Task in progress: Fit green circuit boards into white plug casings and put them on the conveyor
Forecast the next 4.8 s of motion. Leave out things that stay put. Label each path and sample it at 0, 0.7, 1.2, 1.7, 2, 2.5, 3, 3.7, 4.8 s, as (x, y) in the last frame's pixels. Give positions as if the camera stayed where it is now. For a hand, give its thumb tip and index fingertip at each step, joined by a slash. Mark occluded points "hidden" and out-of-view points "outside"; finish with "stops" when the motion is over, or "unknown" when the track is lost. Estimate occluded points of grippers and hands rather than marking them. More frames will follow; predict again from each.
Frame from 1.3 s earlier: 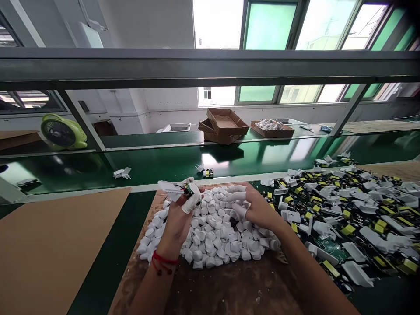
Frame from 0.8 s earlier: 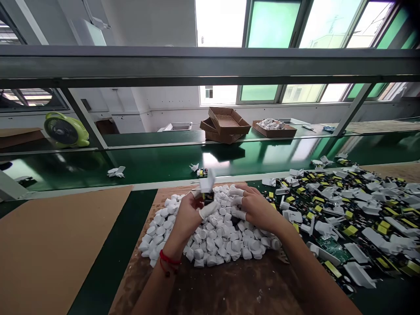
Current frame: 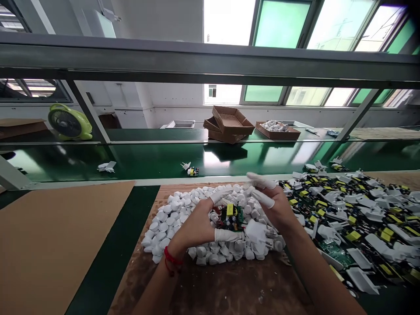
green circuit board with white plug: (229, 216) (235, 227) (238, 233) (244, 236) (240, 238) (243, 218) (248, 213) (202, 179) (173, 171)
left hand: (238, 239)/(232, 188) (236, 265)/(232, 186) (235, 280)/(235, 186) (234, 282)/(232, 186) (233, 283)/(236, 186) (234, 260)/(229, 183) (237, 244)/(236, 191) (198, 187)/(196, 177) (189, 180)/(193, 169)
right hand: (251, 192)/(248, 181) (247, 224)/(239, 215) (259, 247)/(233, 230) (258, 247)/(234, 233) (252, 240)/(235, 239) (245, 219)/(234, 206) (244, 206)/(238, 216) (251, 182)/(240, 185) (272, 202)/(263, 192)

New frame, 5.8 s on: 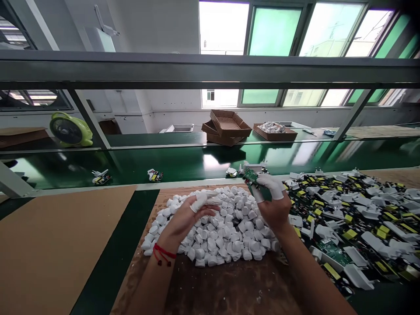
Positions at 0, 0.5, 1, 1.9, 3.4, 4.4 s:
green circuit board with white plug: (253, 179) (205, 190) (201, 188) (200, 190) (218, 203) (226, 210)
left hand: (209, 196)/(216, 196) (198, 187)/(205, 180) (196, 186)/(200, 187) (196, 185)/(198, 189) (223, 220)/(216, 192) (216, 231)/(211, 202)
right hand: (256, 187)/(252, 180) (233, 205)/(223, 193) (237, 220)/(233, 220) (240, 222)/(232, 224) (229, 204)/(222, 198) (226, 210)/(221, 186)

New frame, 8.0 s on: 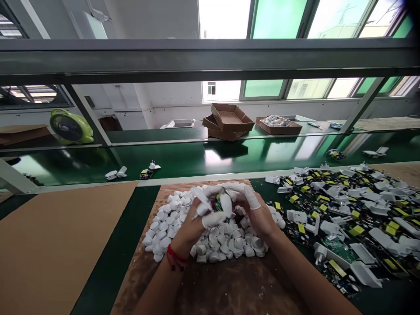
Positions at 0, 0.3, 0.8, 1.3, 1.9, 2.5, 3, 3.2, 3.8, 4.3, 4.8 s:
green circuit board with white plug: (217, 202) (183, 186) (196, 190) (199, 192) (224, 213) (225, 226) (225, 236) (227, 237) (227, 233) (227, 237) (225, 229)
small white pad: hidden hidden hidden hidden (247, 185) (236, 218) (241, 230) hidden hidden hidden (236, 225)
left hand: (225, 212)/(224, 188) (195, 183)/(191, 183) (209, 191)/(200, 183) (213, 195)/(204, 186) (231, 230)/(228, 188) (231, 254)/(228, 184) (228, 277)/(233, 187) (230, 274)/(232, 186) (235, 270)/(233, 187) (234, 278)/(237, 190) (232, 267)/(228, 183)
right hand: (242, 186)/(225, 193) (239, 205)/(226, 204) (248, 215)/(238, 216) (249, 210)/(238, 212) (253, 186)/(250, 179) (240, 220)/(228, 213) (251, 249)/(236, 224) (248, 246)/(241, 230) (245, 244)/(237, 244) (249, 241)/(227, 237) (242, 221)/(222, 204)

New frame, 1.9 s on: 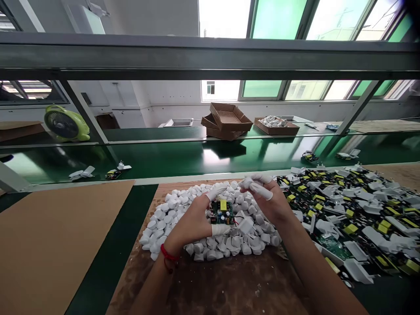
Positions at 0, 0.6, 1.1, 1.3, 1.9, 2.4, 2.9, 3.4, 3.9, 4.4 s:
green circuit board with white plug: (222, 212) (220, 224) (217, 232) (219, 232) (226, 229) (224, 233) (227, 224) (225, 214) (226, 221) (223, 212)
small white pad: (245, 184) (234, 217) (239, 228) hidden hidden hidden (235, 224) (230, 210) (233, 219) (229, 211)
left hand: (229, 228)/(226, 187) (229, 252)/(227, 183) (225, 274)/(231, 186) (228, 271)/(230, 185) (232, 268)/(231, 186) (232, 275)/(235, 189) (230, 264)/(227, 182) (229, 240)/(216, 175) (229, 252)/(223, 179) (223, 232)/(220, 177)
right hand: (251, 185)/(248, 178) (238, 218)/(226, 211) (249, 247)/(234, 222) (246, 244)/(239, 228) (243, 242)/(234, 242) (247, 239)/(225, 235) (240, 219)/(220, 203) (235, 201)/(225, 208) (237, 214)/(226, 207) (235, 205)/(226, 204)

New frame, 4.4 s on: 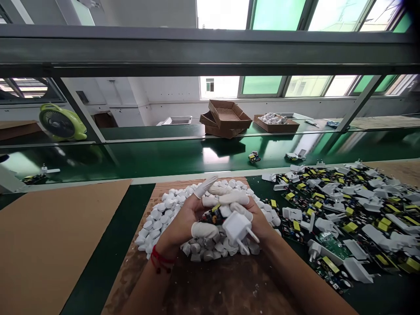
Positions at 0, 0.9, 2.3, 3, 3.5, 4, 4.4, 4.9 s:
green circuit board with white plug: (215, 214) (149, 172) stops
green circuit board with white plug: hidden hidden (230, 208) (195, 181) (194, 184) (194, 185) (213, 197) (212, 198)
left hand: (218, 234)/(216, 176) (171, 175)/(177, 165) (209, 192)/(215, 188) (187, 181)/(197, 175) (191, 179)/(195, 182) (193, 184)/(196, 181) (216, 217)/(206, 192) (219, 218)/(209, 195)
right hand: (231, 205)/(222, 204) (245, 180)/(233, 173) (270, 180)/(251, 170) (234, 211)/(221, 208) (233, 211)/(221, 213) (240, 191)/(234, 185) (232, 200)/(229, 191) (221, 208)/(218, 197)

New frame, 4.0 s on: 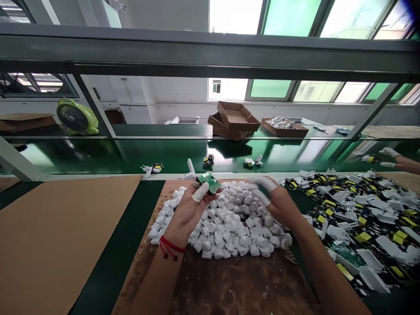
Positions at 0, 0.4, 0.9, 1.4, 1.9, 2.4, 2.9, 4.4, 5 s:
green circuit board with white plug: (209, 183) (226, 196) (226, 197) (228, 200) (233, 209) (233, 211) (236, 207) (237, 218) (238, 218)
left hand: (209, 182)/(210, 180) (229, 216)/(218, 191) (233, 217)/(223, 194) (230, 220)/(225, 200) (224, 222)/(218, 196) unknown
right hand: (252, 192)/(245, 186) (246, 200)/(243, 191) (235, 207)/(232, 197) (236, 205)/(234, 188) (243, 210)/(234, 183) (244, 206)/(234, 183) (242, 207)/(235, 178) (239, 211)/(225, 195) (250, 190)/(228, 195)

